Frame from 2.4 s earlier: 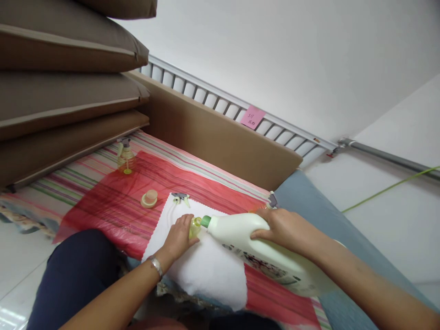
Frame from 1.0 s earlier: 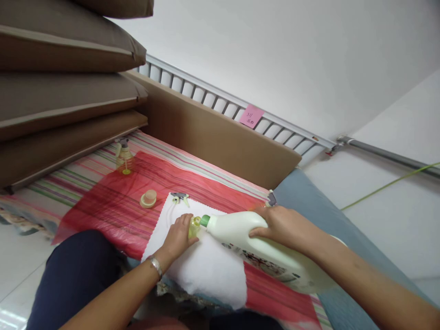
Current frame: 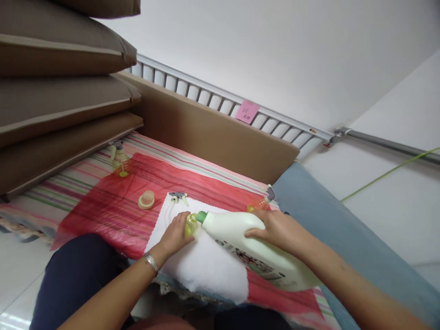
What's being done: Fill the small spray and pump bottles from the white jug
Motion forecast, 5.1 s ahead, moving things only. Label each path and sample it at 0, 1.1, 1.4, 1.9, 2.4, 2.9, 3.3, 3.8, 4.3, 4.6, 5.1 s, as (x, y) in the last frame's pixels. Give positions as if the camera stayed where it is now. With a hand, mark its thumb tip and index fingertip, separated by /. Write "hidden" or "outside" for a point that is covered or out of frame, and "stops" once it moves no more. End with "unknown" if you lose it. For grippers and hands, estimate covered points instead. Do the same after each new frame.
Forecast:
white detergent jug with green spout: (260, 247) (240, 192) (237, 188) (234, 189) stops
clear yellow-green spray bottle body: (190, 225) (171, 209) (166, 205) (165, 205) (149, 205) (125, 216) (161, 226) (193, 235) stops
gray spray head with pale green trigger and tube: (177, 196) (177, 196) (177, 196) (177, 196) (177, 196) (172, 193) (203, 186) (246, 198) (238, 194) (228, 198) (206, 213)
left hand: (191, 235)/(192, 214) (177, 213)/(167, 198) (172, 209)/(161, 195) (172, 213)/(161, 192) (156, 213)/(145, 192) (130, 226)/(123, 199) (164, 237)/(158, 209) (195, 246)/(192, 221) stops
right hand: (248, 231)/(251, 223) (243, 195)/(246, 202) (238, 192)/(241, 198) (233, 199)/(238, 198) (206, 205)/(203, 206) (168, 193)/(171, 193) (201, 189)/(204, 184) (242, 211)/(245, 200) (231, 208)/(237, 193) (221, 209)/(228, 195) (202, 226)/(206, 215)

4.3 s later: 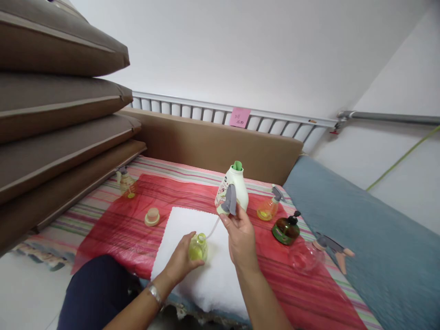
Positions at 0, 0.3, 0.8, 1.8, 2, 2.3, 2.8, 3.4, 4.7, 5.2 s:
gray spray head with pale green trigger and tube: (230, 199) (223, 205) (207, 223) (212, 229) (209, 228) (209, 231) (210, 231) (209, 232) (201, 228) (197, 212)
left hand: (202, 261)/(197, 233) (202, 261)/(198, 233) (202, 262)/(197, 233) (203, 263)/(198, 233) (203, 263)/(198, 233) (203, 264)/(198, 233) (202, 263)/(197, 234) (202, 262)/(196, 234) (204, 239)/(205, 231) (200, 224)/(200, 218)
right hand: (221, 213)/(227, 198) (214, 216)/(221, 201) (202, 236)/(206, 224) (204, 240)/(207, 228) (201, 240)/(203, 228) (199, 242)/(203, 232) (197, 240)/(203, 231) (200, 239)/(203, 235) (186, 256)/(201, 233) (188, 253)/(203, 220)

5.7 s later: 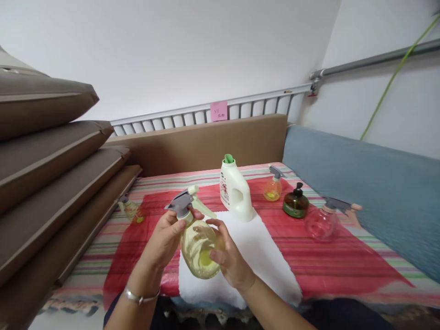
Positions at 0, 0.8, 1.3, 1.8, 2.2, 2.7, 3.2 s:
clear yellow-green spray bottle body: (202, 249) (197, 250) (195, 245) (199, 244) (199, 245) (201, 246) (222, 252)
gray spray head with pale green trigger and tube: (183, 202) (175, 201) (166, 201) (167, 203) (168, 204) (193, 216) (210, 224)
left hand: (187, 219)/(193, 213) (180, 218)/(183, 210) (174, 217)/(176, 208) (178, 217)/(178, 209) (180, 219)/(181, 210) unknown
right hand: (208, 254)/(209, 224) (214, 229)/(182, 245) (214, 227)/(183, 243) (214, 227)/(189, 239) (215, 229)/(189, 241) (227, 230)/(188, 244) (236, 246)/(233, 239)

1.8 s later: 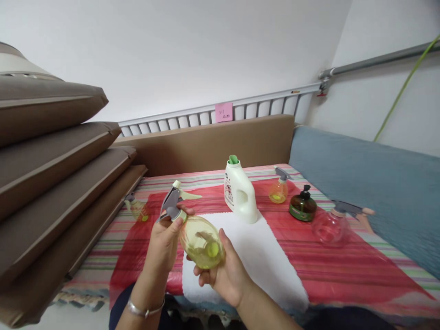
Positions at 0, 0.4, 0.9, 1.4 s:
clear yellow-green spray bottle body: (203, 243) (204, 244) (205, 245) (226, 253)
gray spray head with pale green trigger and tube: (173, 202) (174, 202) (198, 216) (214, 225)
right hand: (219, 227)/(193, 238) (219, 229)/(193, 240) (231, 231)/(192, 243) (241, 247)/(237, 240)

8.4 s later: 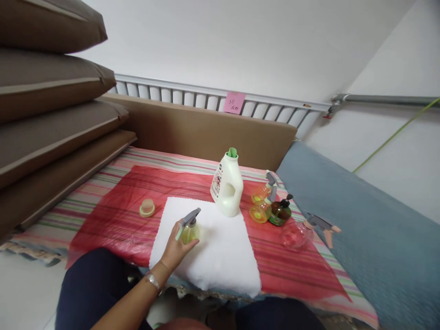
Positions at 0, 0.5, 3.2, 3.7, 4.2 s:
gray spray head with pale green trigger and tube: (190, 218) hidden (196, 212) (186, 194) (169, 191)

